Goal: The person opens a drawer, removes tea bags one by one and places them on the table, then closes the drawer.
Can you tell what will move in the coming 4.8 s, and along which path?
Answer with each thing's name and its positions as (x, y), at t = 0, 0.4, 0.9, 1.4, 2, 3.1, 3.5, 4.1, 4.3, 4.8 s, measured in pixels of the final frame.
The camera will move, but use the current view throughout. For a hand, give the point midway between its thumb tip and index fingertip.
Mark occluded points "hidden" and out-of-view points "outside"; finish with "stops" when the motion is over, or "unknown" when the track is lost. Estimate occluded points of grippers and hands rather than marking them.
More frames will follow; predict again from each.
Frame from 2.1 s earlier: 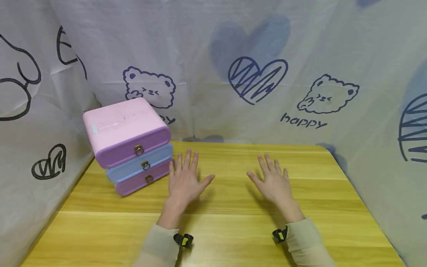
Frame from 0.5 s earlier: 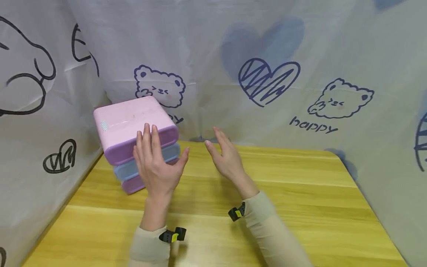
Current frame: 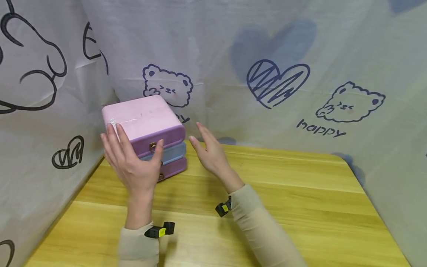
pink three-drawer storage box: (145, 136) (145, 136) (146, 137) (146, 137) (158, 138) (211, 138) (228, 137) (241, 136) stops
purple drawer with brass handle: (152, 144) (152, 144) (152, 145) (152, 145) (162, 146) (214, 148) (231, 147) (242, 145) stops
left hand: (143, 132) (119, 134) (113, 133) (114, 133) (125, 133) (181, 127) (198, 125) unknown

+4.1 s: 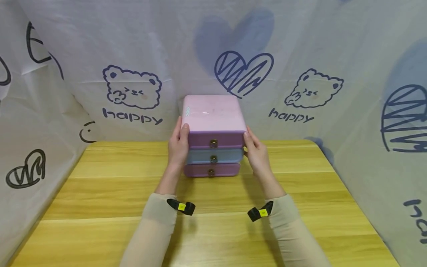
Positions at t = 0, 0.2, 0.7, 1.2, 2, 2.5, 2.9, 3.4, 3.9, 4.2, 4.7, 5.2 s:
right hand: (243, 129) (243, 129) (244, 129) (244, 136) (239, 145) (222, 145) (212, 149) stops

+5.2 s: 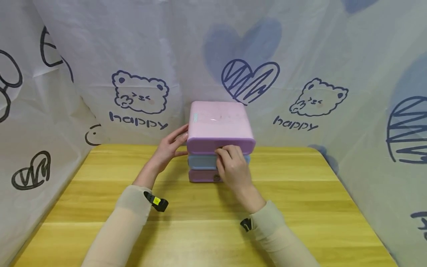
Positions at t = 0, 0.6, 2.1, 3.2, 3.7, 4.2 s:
purple drawer with brass handle: (220, 145) (221, 146) (222, 160) (222, 172) stops
right hand: (216, 152) (217, 155) (217, 169) (218, 182) (218, 185) (217, 186)

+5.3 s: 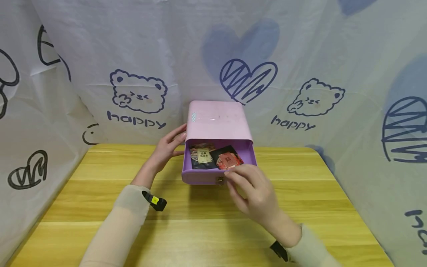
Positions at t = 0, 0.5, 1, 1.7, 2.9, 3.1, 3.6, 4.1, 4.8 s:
right hand: (225, 176) (228, 161) (228, 154) (227, 157) (223, 162) (223, 163) (223, 160) (224, 155) (228, 150)

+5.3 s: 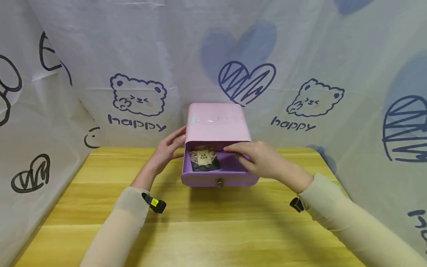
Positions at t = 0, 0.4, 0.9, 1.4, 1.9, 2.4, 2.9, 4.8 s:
red and black tea bag: (227, 151) (234, 148) (238, 145) (251, 142) (261, 143) (263, 146) (262, 151) (260, 160)
right hand: (228, 152) (235, 150) (243, 147) (253, 145) (262, 147) (264, 149) (262, 154) (256, 160)

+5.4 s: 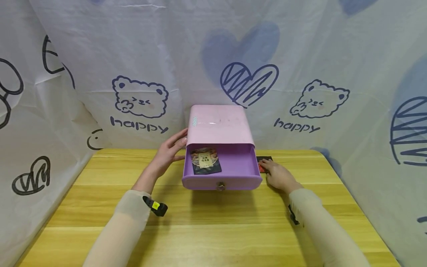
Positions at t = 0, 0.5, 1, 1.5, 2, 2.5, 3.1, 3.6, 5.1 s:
right hand: (260, 165) (260, 162) (261, 158) (259, 153) (253, 146) (235, 150) (217, 157) (205, 161) (200, 166)

